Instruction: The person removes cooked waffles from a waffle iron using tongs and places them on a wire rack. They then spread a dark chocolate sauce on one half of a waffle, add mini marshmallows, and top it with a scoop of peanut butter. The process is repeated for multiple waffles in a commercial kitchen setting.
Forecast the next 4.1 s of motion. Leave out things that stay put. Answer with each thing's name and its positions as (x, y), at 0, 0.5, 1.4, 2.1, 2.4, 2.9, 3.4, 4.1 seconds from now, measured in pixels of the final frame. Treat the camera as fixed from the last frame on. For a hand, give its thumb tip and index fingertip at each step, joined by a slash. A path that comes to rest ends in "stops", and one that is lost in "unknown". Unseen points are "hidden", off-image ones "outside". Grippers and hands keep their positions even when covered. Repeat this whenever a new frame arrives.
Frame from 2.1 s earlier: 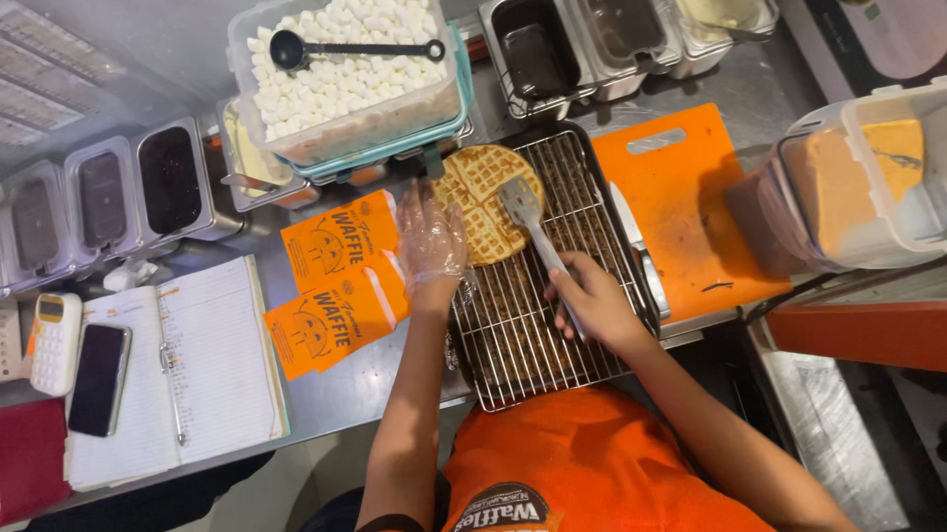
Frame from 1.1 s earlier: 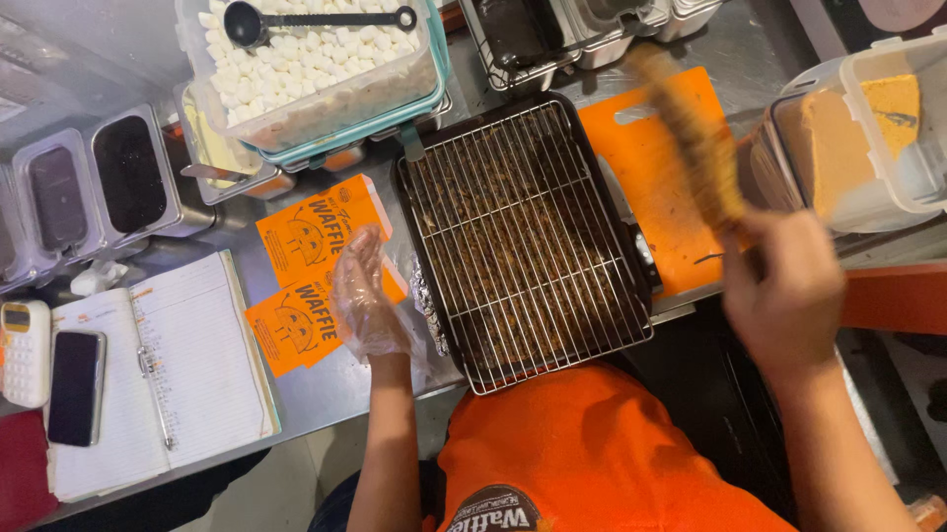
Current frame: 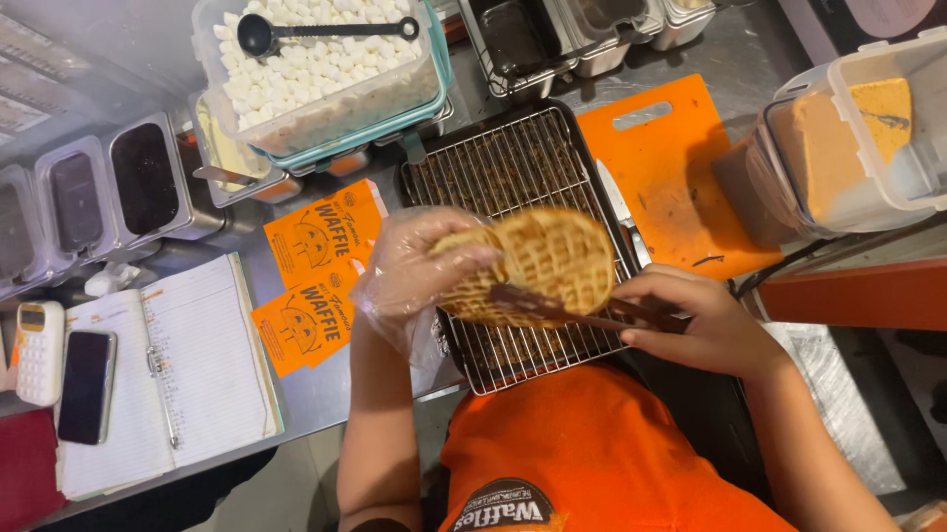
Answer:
round waffle: (524, 267) (659, 146) (529, 246) (701, 125) (568, 226) (583, 215) (544, 240) (650, 180)
metal tongs: (580, 312) (700, 203) (574, 278) (702, 203) (642, 258) (661, 253) (602, 273) (671, 242)
left hand: (493, 250)/(493, 242) (431, 231)/(424, 196) (457, 231)/(463, 215) (389, 229)/(385, 198) (366, 228)/(366, 202) (374, 229)/(378, 209) (482, 226)/(482, 207) (383, 220)/(379, 197)
right hand: (628, 335)/(626, 309) (693, 225)/(707, 214) (610, 320)/(604, 286) (700, 233)/(709, 217) (664, 277)/(671, 261) (670, 270)/(685, 250) (644, 314)/(643, 291) (664, 261)/(689, 256)

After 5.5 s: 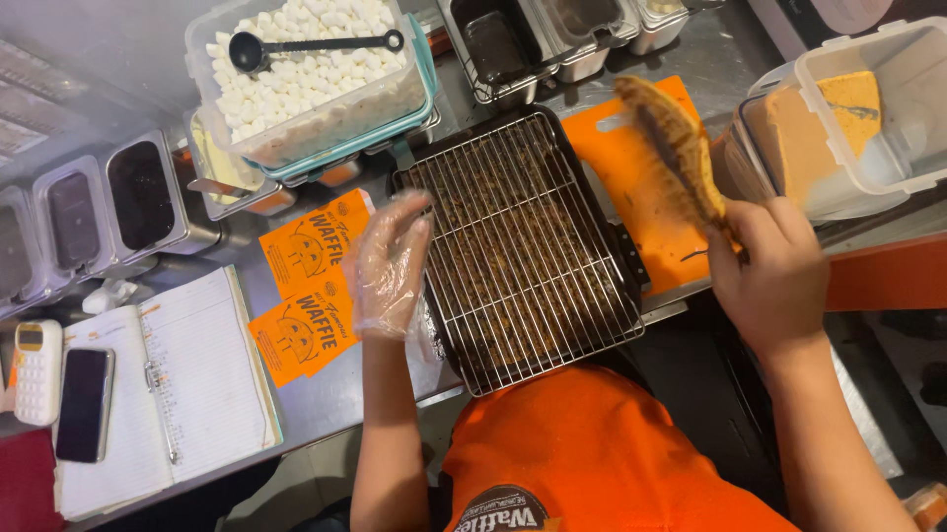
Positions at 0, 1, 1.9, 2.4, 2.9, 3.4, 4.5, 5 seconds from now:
round waffle: (675, 151) (491, 230) (479, 192) (481, 187) (484, 190) (488, 193) (522, 253) (521, 252)
metal tongs: (698, 192) (644, 172) (655, 183) stops
chocolate-coated spreading spatula: (530, 78) (530, 78) (514, 24) (543, 25) (552, 30) (584, 72) (592, 273) (593, 263)
left hand: (433, 223)/(423, 194) (533, 241)/(504, 188) (508, 193)/(491, 153) (504, 190)/(491, 153) (478, 183)/(459, 150) (482, 184)/(449, 144) (513, 214)/(518, 181) (509, 212)/(515, 179)
right hand: (702, 228)/(712, 218) (641, 213)/(675, 168) (550, 45)/(551, 43) (592, 39)/(587, 28) (611, 39)/(599, 43) (645, 122)/(633, 130) (631, 311)/(608, 290) (623, 303)/(602, 277)

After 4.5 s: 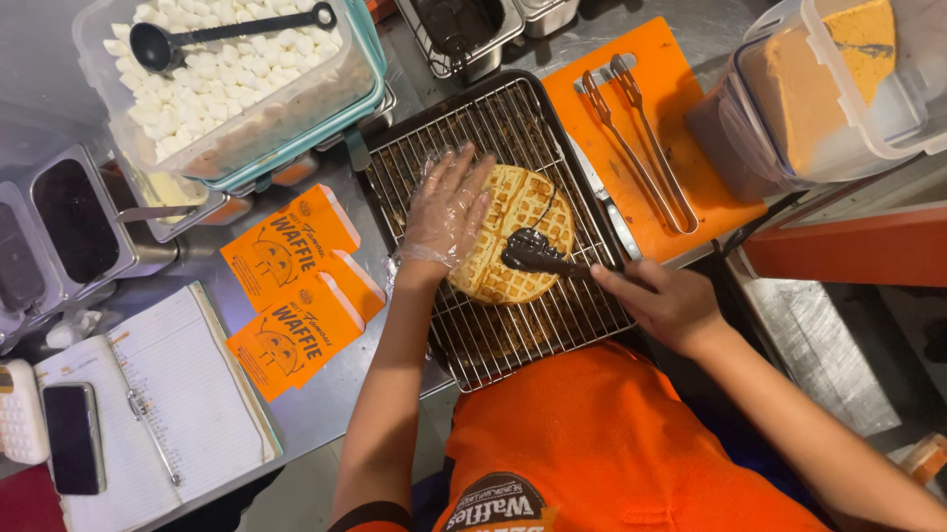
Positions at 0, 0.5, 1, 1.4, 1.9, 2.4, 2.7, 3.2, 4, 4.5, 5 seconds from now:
chocolate-coated spreading spatula: (570, 267) (570, 254) (592, 255) (619, 251) (563, 199) (566, 197) (582, 210) (560, 233) (601, 266) (539, 322) (603, 304)
right hand: (623, 285)/(597, 267) (614, 277)/(590, 252) (640, 284)/(619, 259) (672, 299)/(661, 269) (605, 234)/(590, 212) (620, 232)/(596, 203) (629, 250)/(615, 221) (602, 255)/(592, 237) (645, 315)/(627, 283) (579, 338)/(570, 325) (637, 321)/(623, 333)

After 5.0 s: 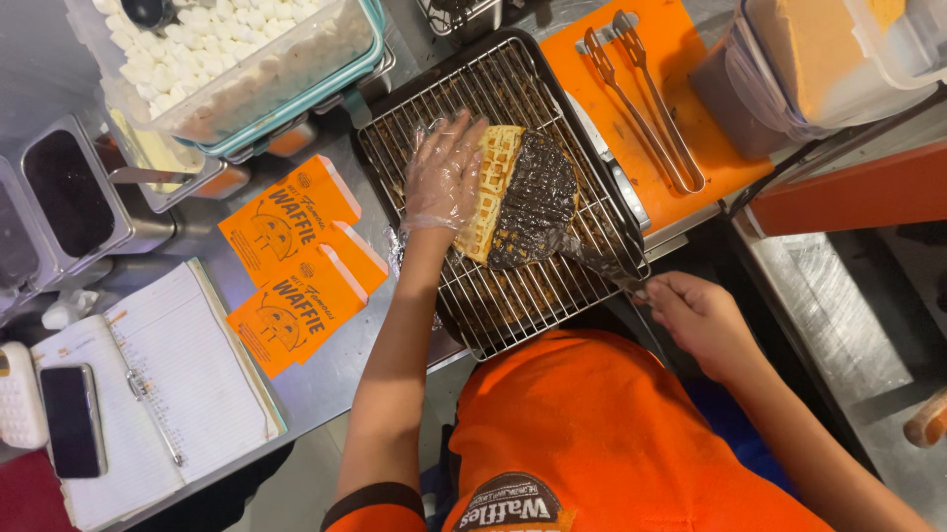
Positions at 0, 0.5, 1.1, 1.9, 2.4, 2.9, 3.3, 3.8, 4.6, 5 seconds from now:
chocolate-coated spreading spatula: (614, 272) (619, 257) (553, 256) (572, 276) (621, 218) (597, 276) (568, 280) (552, 277) (552, 254) (549, 273)
right hand: (650, 288)/(635, 302) (658, 284)/(650, 277) (595, 292)/(585, 265) (626, 318)/(615, 289) (654, 257)/(651, 232) (627, 309)/(619, 289) (620, 316)/(611, 292) (597, 310)/(588, 290) (599, 298)/(583, 265) (599, 310)/(586, 280)

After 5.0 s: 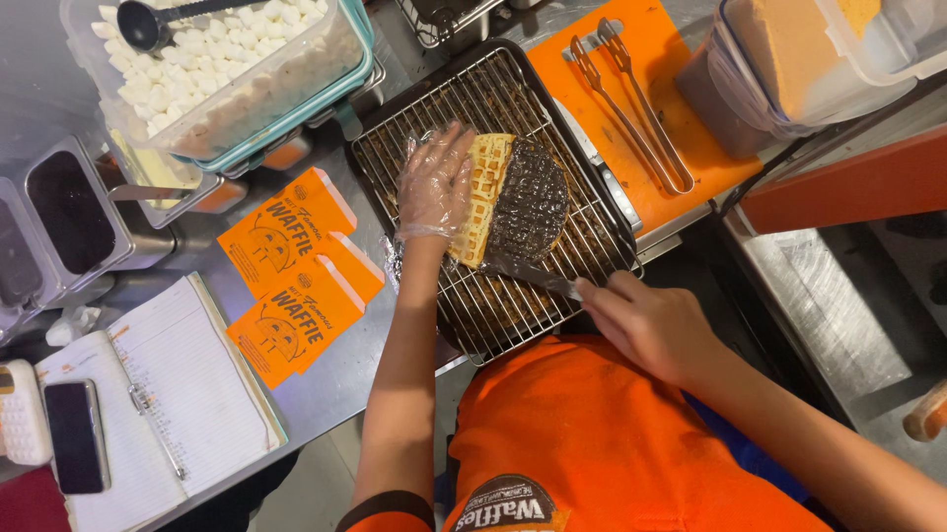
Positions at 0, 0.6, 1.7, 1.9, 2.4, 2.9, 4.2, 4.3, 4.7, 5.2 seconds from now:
chocolate-coated spreading spatula: (543, 276) (544, 265) (568, 240) (554, 260) (568, 250) (543, 237) (606, 234) (595, 246) (577, 242) (568, 273)
right hand: (593, 311)/(579, 283) (581, 294)/(575, 269) (608, 283)/(593, 252) (607, 290)/(592, 262) (620, 286)/(603, 257) (592, 274)/(574, 246) (647, 276)/(639, 249) (639, 291)/(630, 260) (624, 276)/(614, 248) (619, 289)/(610, 269)

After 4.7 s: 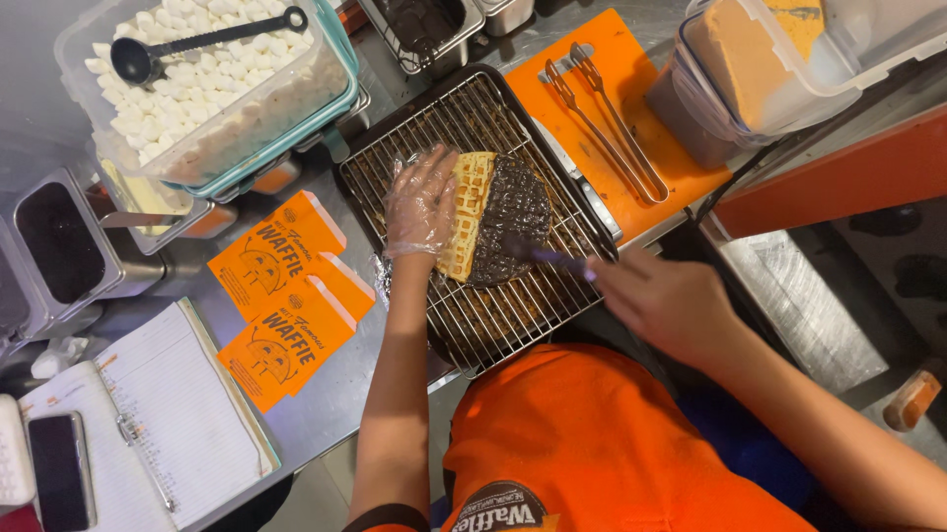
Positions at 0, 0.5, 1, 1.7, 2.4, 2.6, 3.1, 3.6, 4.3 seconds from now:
chocolate-coated spreading spatula: (559, 259) (553, 289) (571, 245) (588, 207) (536, 78) (455, 11) (451, 19) stops
black measuring scoop: (207, 38) (207, 38) (207, 38) (207, 38) (207, 38) (207, 38) (174, 50) outside outside
left hand: (453, 182)/(455, 153) (453, 183)/(455, 154) (454, 182)/(456, 155) (451, 182)/(453, 155) (447, 186)/(449, 157) (443, 186)/(442, 151) (409, 201)/(406, 158) (260, 124)/(286, 144) outside
right hand: (606, 290)/(595, 264) (602, 302)/(592, 284) (610, 279)/(601, 264) (630, 241)/(628, 222) (570, 111)/(571, 94) (474, 25)/(478, 5) (214, 44)/(211, 28) outside outside

